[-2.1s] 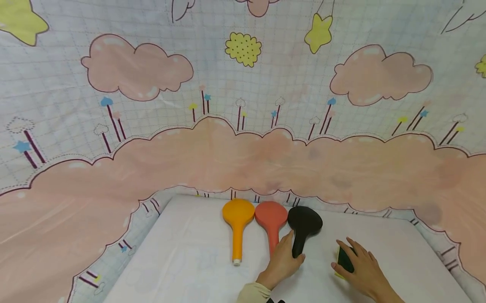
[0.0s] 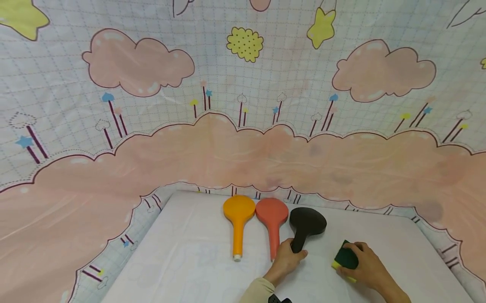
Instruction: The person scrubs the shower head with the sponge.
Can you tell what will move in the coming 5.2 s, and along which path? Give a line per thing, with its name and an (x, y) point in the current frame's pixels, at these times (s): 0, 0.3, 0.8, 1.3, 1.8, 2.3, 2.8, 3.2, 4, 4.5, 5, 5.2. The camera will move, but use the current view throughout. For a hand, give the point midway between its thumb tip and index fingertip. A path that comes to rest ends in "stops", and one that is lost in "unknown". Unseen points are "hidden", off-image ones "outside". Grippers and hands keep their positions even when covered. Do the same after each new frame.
black shower head: (305, 228) (306, 224) (301, 221) (294, 218) (290, 218) (287, 216) (287, 219) (286, 219) (286, 224) stops
green and yellow sponge: (346, 259) (349, 253) (345, 236) (326, 229) (312, 226) (305, 226) (318, 221) (314, 225) (316, 228) (318, 221) (309, 231) (310, 230)
left hand: (298, 246) (297, 245) (289, 243) (281, 241) (278, 240) (278, 241) (276, 244) (273, 245) (271, 250) (266, 252) (270, 250) (270, 249)
right hand: (335, 257) (338, 249) (334, 235) (315, 230) (299, 227) (292, 230) (305, 224) (300, 228) (303, 232) (307, 223) (295, 235) (295, 234)

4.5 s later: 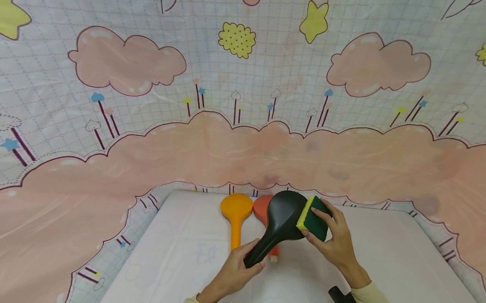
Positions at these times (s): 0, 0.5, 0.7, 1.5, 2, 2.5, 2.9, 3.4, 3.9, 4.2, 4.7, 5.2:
black shower head: (279, 226) (280, 224) (280, 223) (282, 232) (282, 232) (280, 233) (283, 235) (283, 235) (280, 235) (281, 236) (284, 236) (278, 238)
green and yellow sponge: (314, 219) (304, 229) (305, 228) (314, 214) (308, 221) (302, 228) (308, 219) (307, 217) (301, 225) (302, 221) (305, 214) (298, 224)
right hand: (303, 221) (291, 233) (292, 232) (304, 216) (296, 225) (289, 233) (296, 223) (295, 222) (287, 231) (289, 225) (293, 218) (283, 231)

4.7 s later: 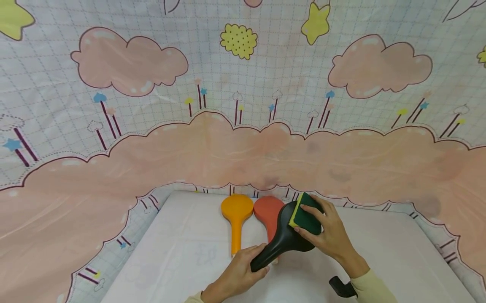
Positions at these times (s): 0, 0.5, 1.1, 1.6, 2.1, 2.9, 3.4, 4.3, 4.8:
black shower head: (285, 237) (279, 239) (281, 239) (286, 238) (280, 244) (290, 237) (282, 240) (285, 206) (283, 208)
green and yellow sponge: (306, 215) (299, 225) (300, 221) (304, 214) (295, 221) (306, 211) (298, 218) (295, 225) (305, 216)
left hand: (266, 256) (269, 254) (268, 256) (268, 258) (269, 256) (269, 256) (270, 254) (274, 240) (273, 233)
right hand: (294, 219) (284, 232) (285, 226) (293, 218) (282, 227) (294, 215) (285, 224) (281, 230) (292, 220)

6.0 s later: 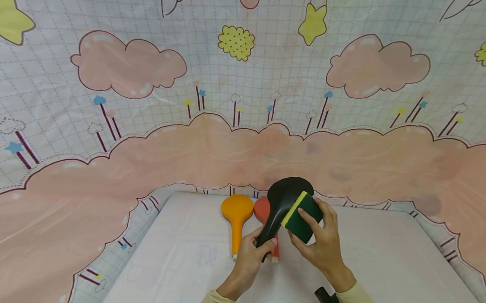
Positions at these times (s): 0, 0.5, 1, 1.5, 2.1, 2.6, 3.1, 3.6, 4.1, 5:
black shower head: (279, 210) (278, 211) (277, 217) (276, 219) (278, 220) (277, 227) (284, 240) (282, 232) (279, 224) (278, 216)
green and yellow sponge: (302, 217) (303, 216) (311, 217) (312, 217) (313, 223) (321, 225) (327, 224) (324, 218) (312, 219) (301, 220)
left hand: (270, 232) (267, 233) (261, 239) (259, 243) (260, 244) (253, 251) (253, 261) (257, 252) (260, 242) (263, 235)
right hand: (289, 221) (292, 221) (301, 222) (302, 222) (305, 228) (314, 225) (322, 220) (316, 218) (301, 222) (289, 224)

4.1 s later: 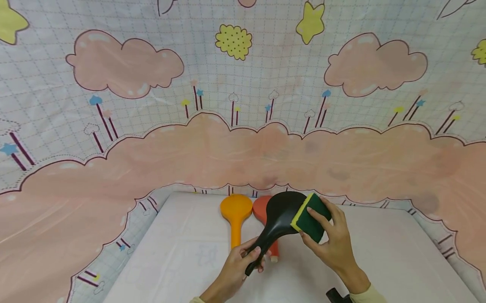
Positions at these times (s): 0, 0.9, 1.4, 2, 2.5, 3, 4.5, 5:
black shower head: (278, 223) (278, 215) (279, 215) (281, 215) (280, 214) (280, 211) (281, 205) (280, 205)
green and yellow sponge: (311, 218) (300, 219) (298, 222) (307, 214) (298, 223) (293, 229) (286, 234) (293, 225)
left hand: (259, 242) (262, 234) (264, 232) (266, 234) (267, 232) (268, 229) (267, 223) (269, 227)
right hand: (300, 221) (288, 223) (287, 226) (295, 218) (285, 227) (281, 236) (273, 243) (281, 232)

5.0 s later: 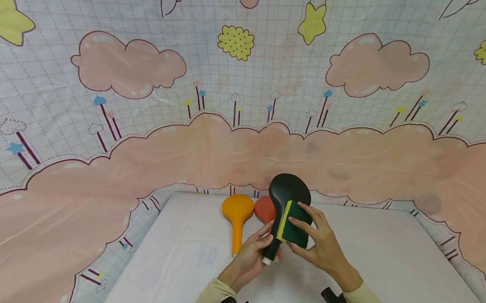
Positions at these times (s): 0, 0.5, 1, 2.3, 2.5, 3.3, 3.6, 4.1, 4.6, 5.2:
green and yellow sponge: (295, 225) (292, 231) (288, 242) (292, 235) (290, 238) (287, 244) (290, 238) (293, 237) (288, 244) (290, 239)
right hand: (282, 231) (280, 239) (275, 251) (279, 243) (277, 246) (275, 252) (278, 245) (279, 245) (276, 251) (277, 248)

